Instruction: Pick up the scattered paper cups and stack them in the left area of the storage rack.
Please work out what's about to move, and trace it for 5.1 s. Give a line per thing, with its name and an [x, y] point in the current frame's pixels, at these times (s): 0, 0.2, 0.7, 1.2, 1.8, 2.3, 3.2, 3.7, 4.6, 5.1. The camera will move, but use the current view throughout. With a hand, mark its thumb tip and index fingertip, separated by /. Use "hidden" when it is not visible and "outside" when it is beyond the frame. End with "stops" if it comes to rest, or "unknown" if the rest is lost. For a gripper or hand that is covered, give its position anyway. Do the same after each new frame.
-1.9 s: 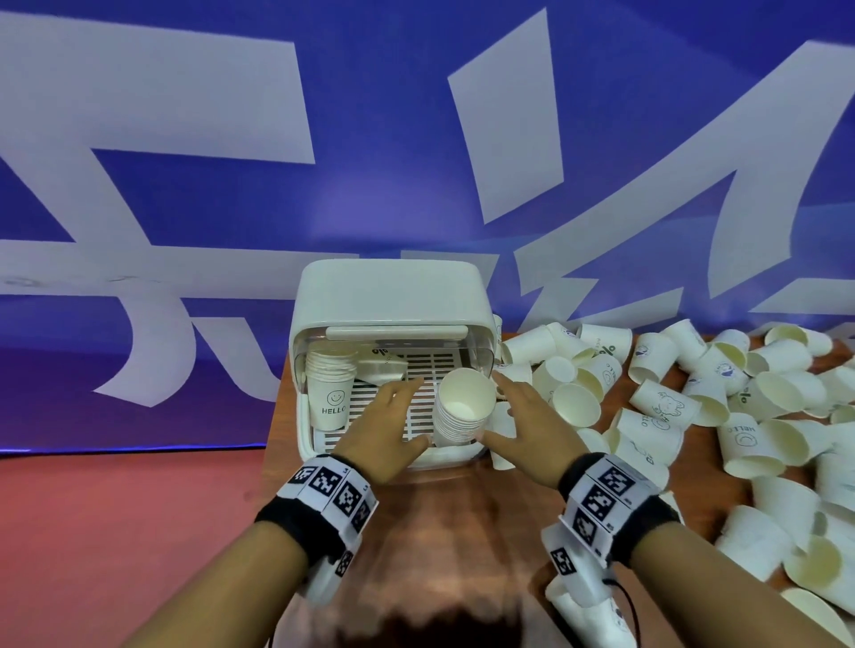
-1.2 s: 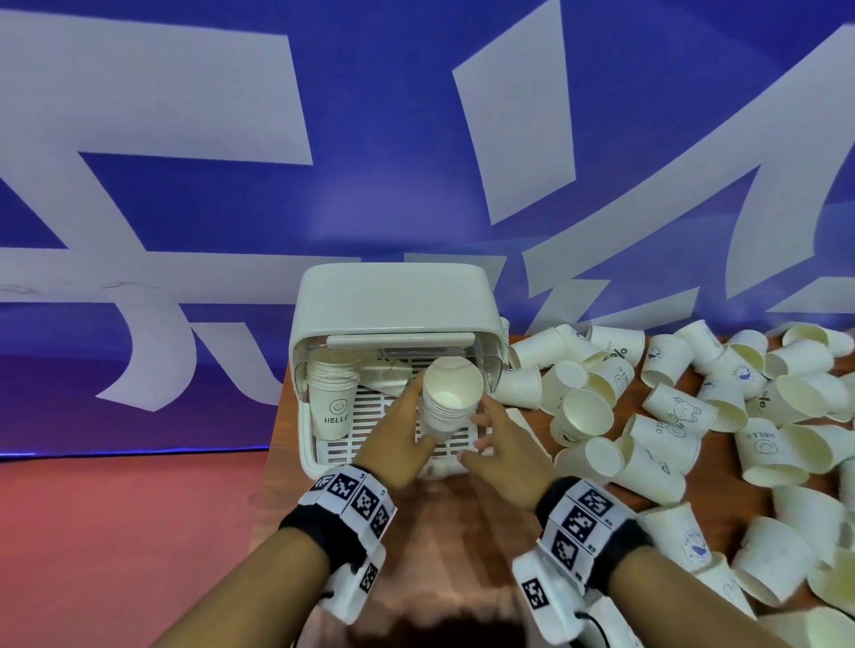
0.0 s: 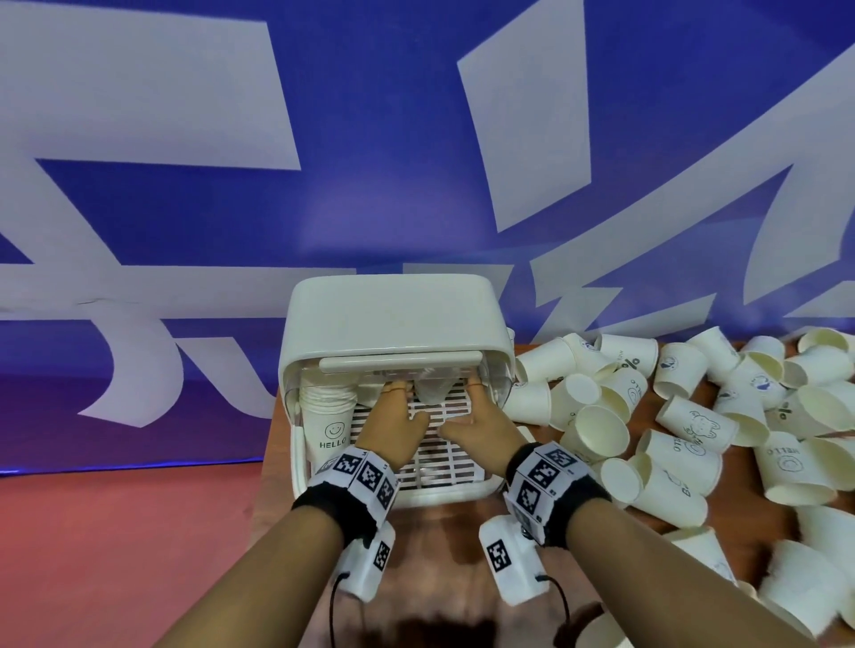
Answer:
HELLO smiley paper cup: [615, 481] [615, 481] [615, 481] [643, 485] [634, 495] [587, 493] [464, 441] [472, 427] [476, 453] [476, 473]
paper cup with blue logo: [596, 434] [596, 434] [596, 434] [598, 426] [599, 430] [631, 442] [602, 453] [619, 449] [610, 454] [495, 435]
left hand: [421, 411]/[417, 388] [423, 426]/[417, 379] [534, 474]/[529, 420] [633, 501]/[627, 449] [610, 514]/[606, 456] [559, 531]/[530, 489] [463, 480]/[434, 405] [470, 472]/[448, 400] [496, 485]/[465, 424] [468, 505]/[433, 410]
right hand: [438, 426]/[447, 363] [457, 456]/[452, 389] [581, 461]/[564, 444] [639, 453]/[607, 429] [633, 441]/[616, 439] [665, 454]/[655, 450] [640, 479]/[625, 472] [654, 472]/[639, 464] [644, 478]/[630, 468] [536, 460]/[523, 458]

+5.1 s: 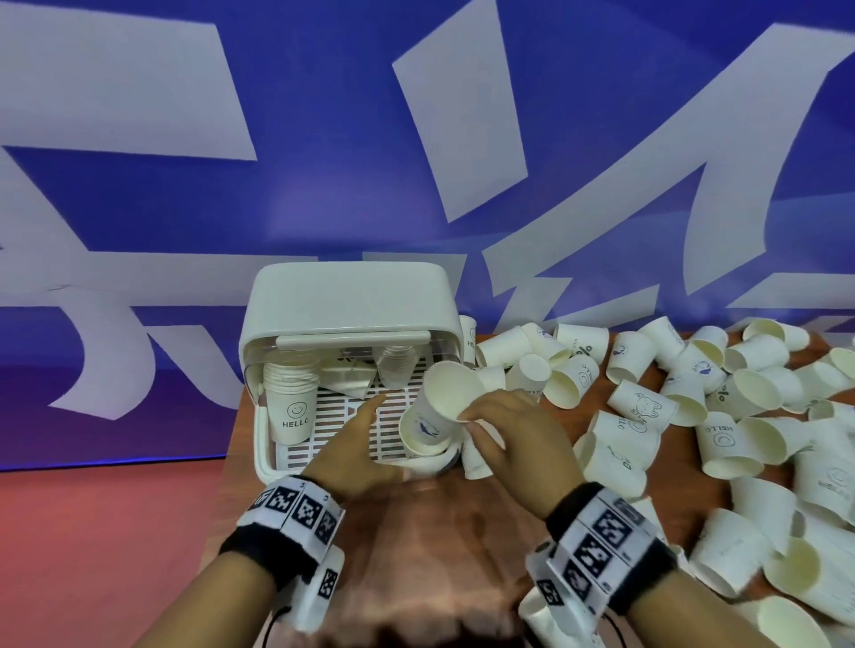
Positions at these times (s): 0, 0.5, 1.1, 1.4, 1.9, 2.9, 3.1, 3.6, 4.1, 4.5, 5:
paper cup with blue logo: [440, 406] [426, 426] [437, 430] [437, 430] [437, 430] [437, 430] [437, 430] hidden hidden hidden hidden
paper cup with animal drawing: [612, 468] [612, 468] [612, 468] [612, 468] [622, 465] [481, 411] [440, 403] [433, 411] [431, 425] [418, 434] [418, 434]
HELLO smiley paper cup: [625, 438] [625, 438] [625, 438] [625, 438] [632, 433] [552, 400] [531, 399] [530, 406] [528, 414] [468, 406] [432, 413]
left hand: [417, 474]/[389, 389] [399, 469]/[389, 395] [594, 466]/[588, 438] [610, 466]/[593, 439] [605, 457]/[600, 456] [482, 440]/[479, 435] [442, 439]/[439, 440] [420, 457]/[422, 455] [427, 449]/[433, 437] [417, 443]/[400, 382] [378, 451]/[369, 392]
right hand: [471, 425]/[463, 426] [456, 445]/[435, 412] [664, 451]/[656, 443] [668, 441]/[673, 453] [653, 439]/[672, 456] [576, 412]/[571, 408] [556, 414]/[552, 407] [553, 423]/[552, 418] [550, 428]/[548, 424] [492, 420]/[488, 414] [448, 434]/[432, 422]

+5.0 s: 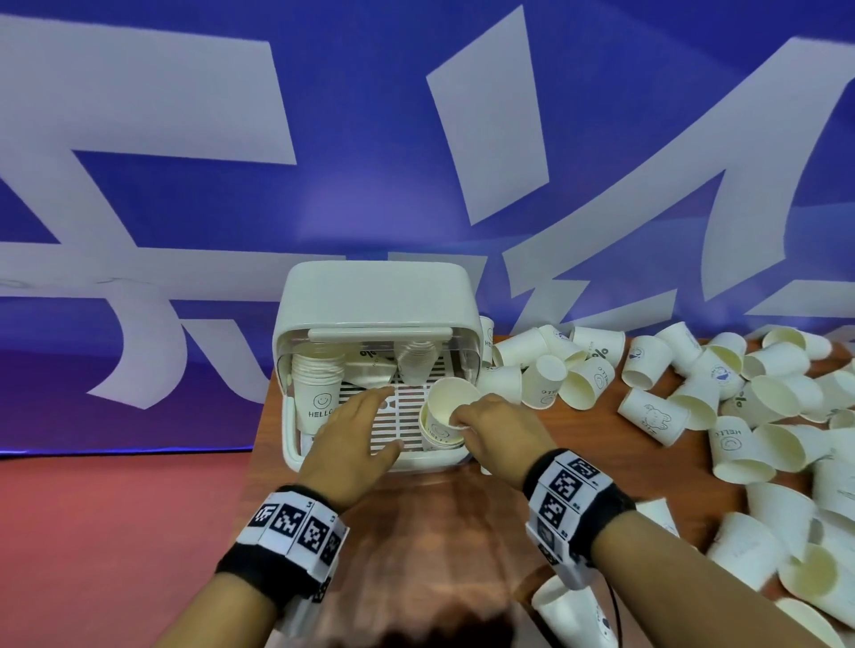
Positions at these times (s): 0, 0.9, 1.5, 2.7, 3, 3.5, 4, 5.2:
HELLO smiley paper cup: [542, 381] [542, 381] [552, 374] [523, 402] [484, 409] [452, 411] [417, 387] [445, 417]
white printed paper cup: [586, 382] [586, 382] [583, 380] [601, 401] [560, 405] [512, 400] [532, 405] [512, 402]
left hand: [401, 440]/[393, 384] [556, 404]/[561, 376] [565, 384]/[568, 349] [529, 428]/[522, 350] [483, 435]/[476, 375] [464, 449]/[429, 370] [436, 423]/[405, 365] [447, 449]/[428, 381]
right hand: [468, 426]/[452, 414] [615, 405]/[601, 395] [611, 393]/[580, 377] [628, 434]/[626, 422] [588, 436]/[584, 426] [542, 433]/[537, 423] [563, 441]/[558, 430] [541, 424]/[538, 412]

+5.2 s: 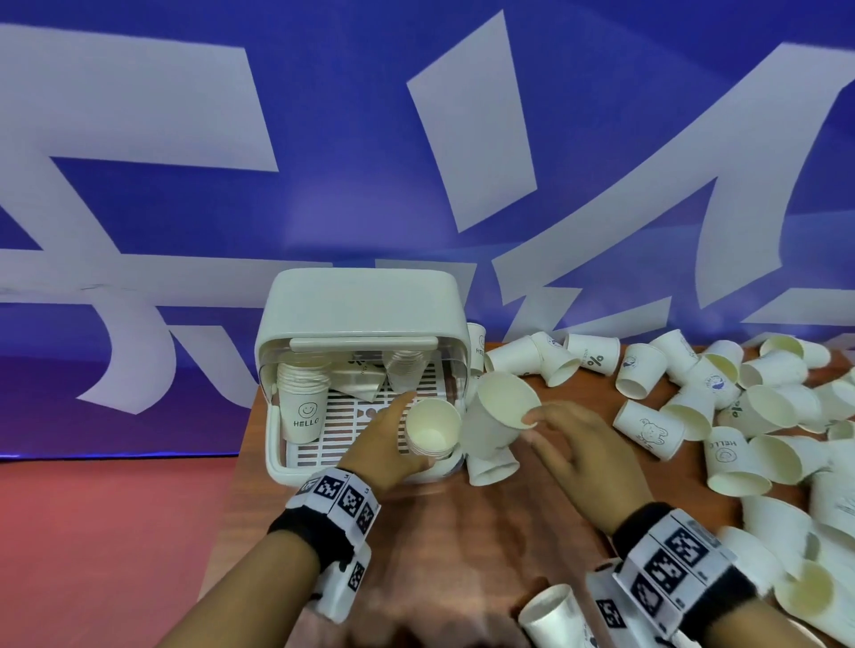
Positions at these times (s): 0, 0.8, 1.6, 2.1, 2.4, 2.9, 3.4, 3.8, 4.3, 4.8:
white printed paper cup: [498, 414] [432, 422] [442, 430] stops
paper cup with blue logo: [556, 619] [556, 619] [556, 619] [569, 643] [574, 634] [566, 548] [520, 470] [431, 436] [414, 412] [431, 396]
paper cup with blue logo: [622, 542] [622, 542] [622, 542] [624, 535] [617, 532] [622, 482] [594, 437] [527, 416] [503, 406] [517, 384]
left hand: [433, 461]/[415, 391] [400, 454]/[382, 382] [478, 544]/[484, 498] [589, 613]/[527, 556] [592, 603]/[540, 560] [594, 545]/[545, 485] [537, 500]/[510, 413] [451, 464]/[420, 388] [433, 441]/[415, 366] [448, 420]/[430, 356]
right hand: [526, 437]/[524, 425] [462, 436]/[454, 418] [605, 526]/[605, 508] [651, 548]/[662, 525] [639, 563]/[649, 504] [643, 519]/[663, 457] [609, 481]/[634, 398] [529, 460]/[539, 390] [490, 440]/[512, 375] [505, 407]/[527, 341]

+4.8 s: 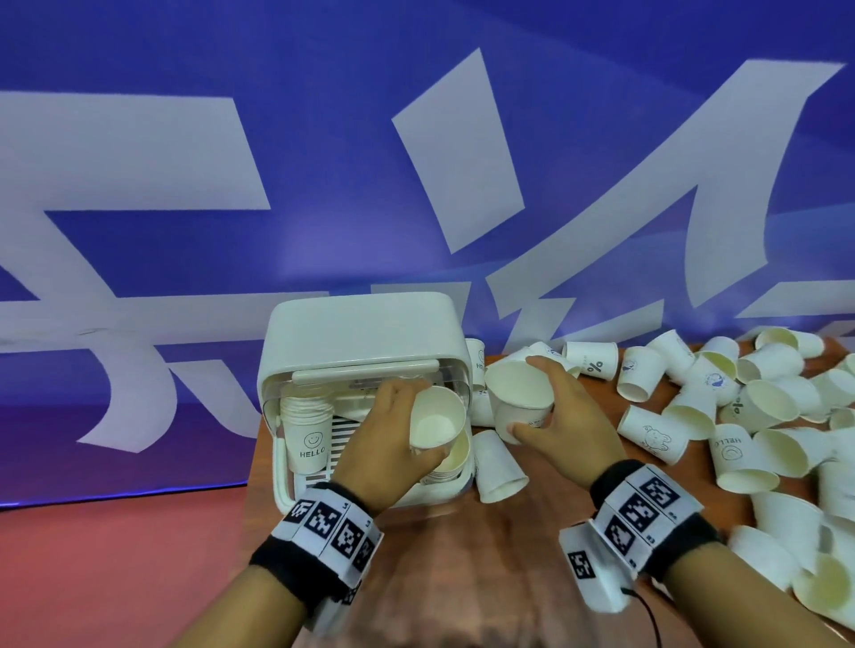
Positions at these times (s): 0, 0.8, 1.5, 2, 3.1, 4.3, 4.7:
paper cup with blue logo: [437, 420] [433, 431] [439, 442] [442, 445] hidden hidden hidden
paper cup with blue logo: [520, 398] [523, 413] [528, 420] [512, 415] [442, 442] stops
paper cup with animal drawing: [684, 601] [684, 601] [684, 601] [684, 601] [684, 601] [684, 601] [702, 586]
left hand: [455, 443]/[433, 380] [447, 455]/[431, 393] [451, 464]/[428, 406] [454, 469]/[428, 412] [425, 464]/[410, 383] [680, 563]/[663, 534] [692, 566]/[678, 558]
right hand: [510, 424]/[527, 357] [512, 443]/[531, 376] [517, 450]/[530, 387] [503, 444]/[518, 378] [461, 468]/[461, 405] [783, 536]/[767, 510] [787, 553]/[773, 543]

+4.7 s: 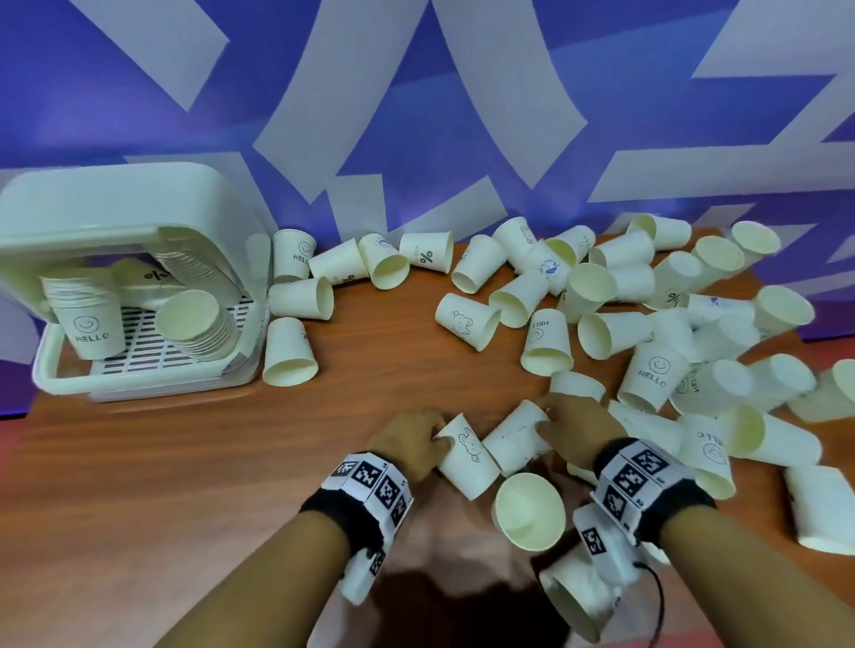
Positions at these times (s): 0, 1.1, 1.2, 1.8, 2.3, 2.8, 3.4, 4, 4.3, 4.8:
paper cup with animal drawing: [466, 456] [75, 294] [40, 275] [56, 266] [129, 288] [170, 310] [123, 313] hidden hidden hidden
paper cup with blue logo: [517, 437] [255, 310] [238, 303] [245, 286] [264, 290] [274, 297] [175, 275] [181, 302] [182, 314] [182, 314]
left hand: [447, 435]/[445, 430] [106, 310]/[118, 306] [78, 298]/[90, 296] [78, 304]/[103, 313] [149, 326]/[147, 331] [174, 339]/[189, 339] [110, 324]/[95, 250] [103, 329]/[90, 251] [124, 345]/[122, 273] [234, 379]/[260, 364]
right hand: [541, 421]/[541, 415] [275, 310]/[276, 316] [257, 302]/[259, 308] [258, 290]/[249, 295] [270, 291]/[267, 297] [276, 298]/[272, 303] [154, 277]/[159, 275] [151, 305]/[154, 298] [200, 297]/[203, 295] [318, 302]/[314, 301]

